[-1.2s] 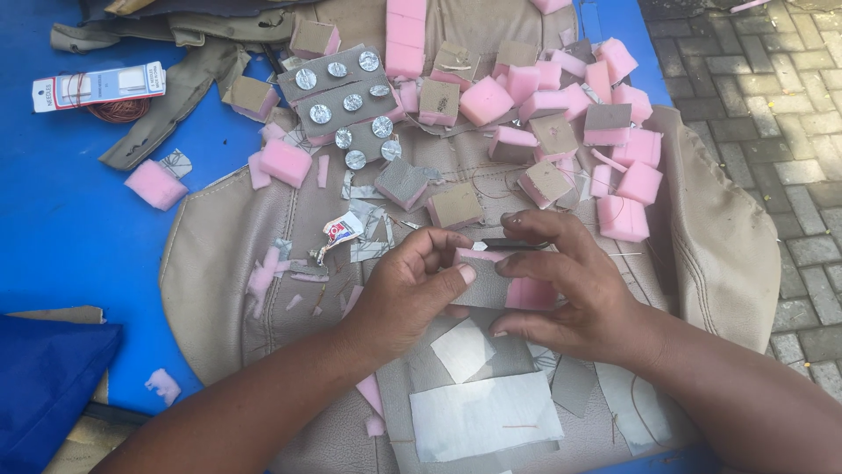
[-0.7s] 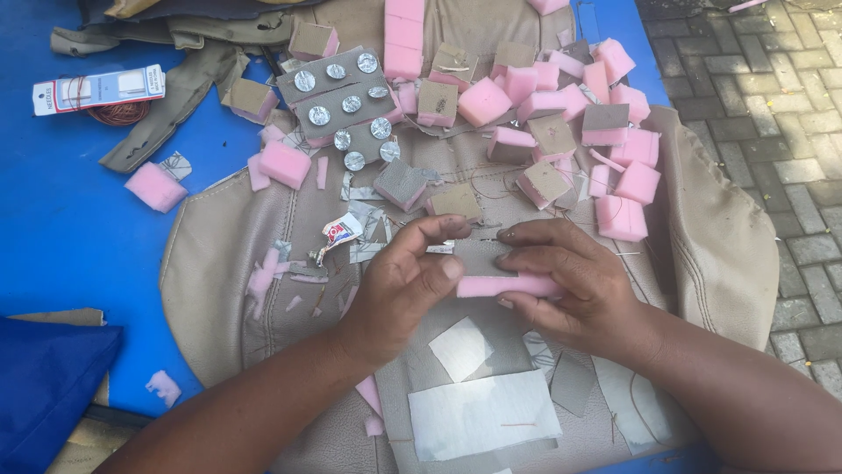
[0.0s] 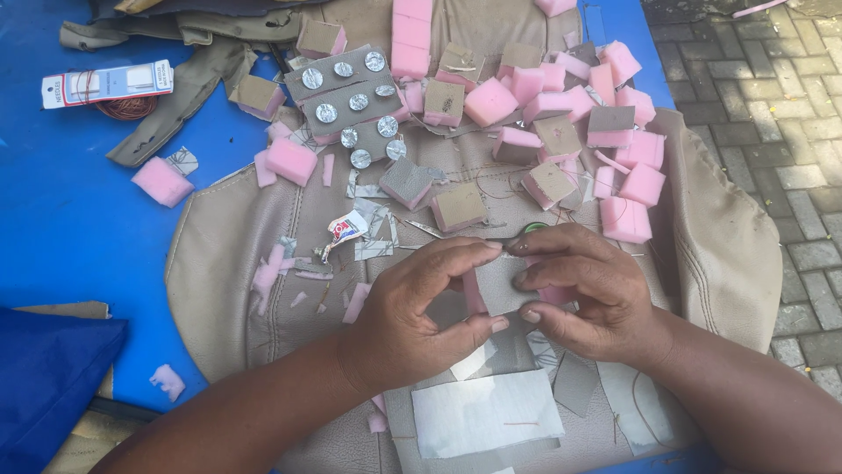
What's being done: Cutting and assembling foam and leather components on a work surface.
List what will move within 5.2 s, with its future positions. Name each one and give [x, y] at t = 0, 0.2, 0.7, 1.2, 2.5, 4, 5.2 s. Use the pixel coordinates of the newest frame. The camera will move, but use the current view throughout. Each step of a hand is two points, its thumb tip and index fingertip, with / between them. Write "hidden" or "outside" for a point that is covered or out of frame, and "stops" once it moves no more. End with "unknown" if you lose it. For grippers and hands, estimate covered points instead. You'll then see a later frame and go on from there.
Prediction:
pink foam strip with grey leather patch: [513, 284] [514, 287] [515, 285] [517, 289] [453, 212] [416, 176] [423, 187]
black scissors with green-lined handles: [507, 240] [507, 240] [507, 240] [507, 240] [502, 253] [493, 256] [483, 266]
left hand: [492, 312]/[494, 244] [506, 316]/[495, 259] [505, 321]/[499, 293] [504, 326]/[490, 274] [436, 226]/[428, 194] [398, 195]/[385, 172] [408, 203]/[397, 185]
right hand: [522, 306]/[522, 284] [522, 312]/[524, 285] [526, 311]/[524, 287] [515, 306]/[521, 271] [516, 283]/[541, 247] [511, 326]/[533, 293] [491, 327]/[526, 312]

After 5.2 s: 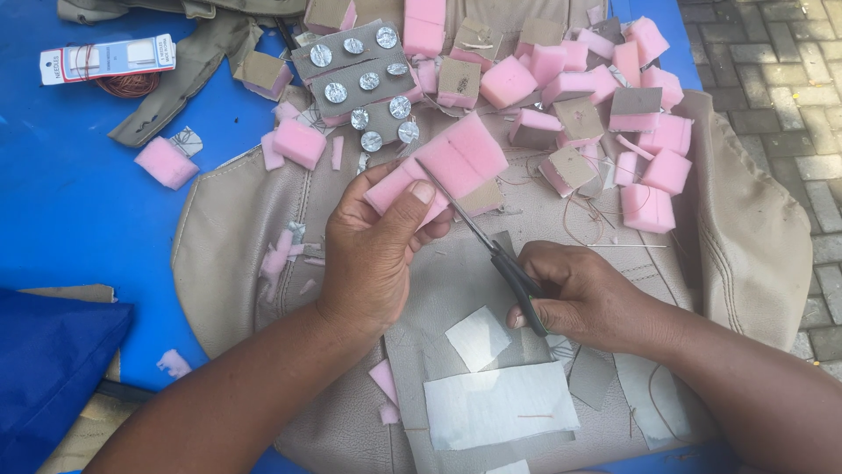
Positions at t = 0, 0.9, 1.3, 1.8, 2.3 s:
pink foam strip with grey leather patch: [437, 171] [464, 193] [468, 191] [462, 188] [435, 160]
left hand: [422, 189]/[410, 169] [452, 213]/[440, 194] [444, 210]/[435, 193] [435, 201]/[428, 192] [415, 178]/[405, 159]
right hand: [504, 319]/[542, 303] [504, 327]/[537, 299] [536, 329]/[526, 305] [541, 329]/[523, 302] [534, 334]/[524, 306]

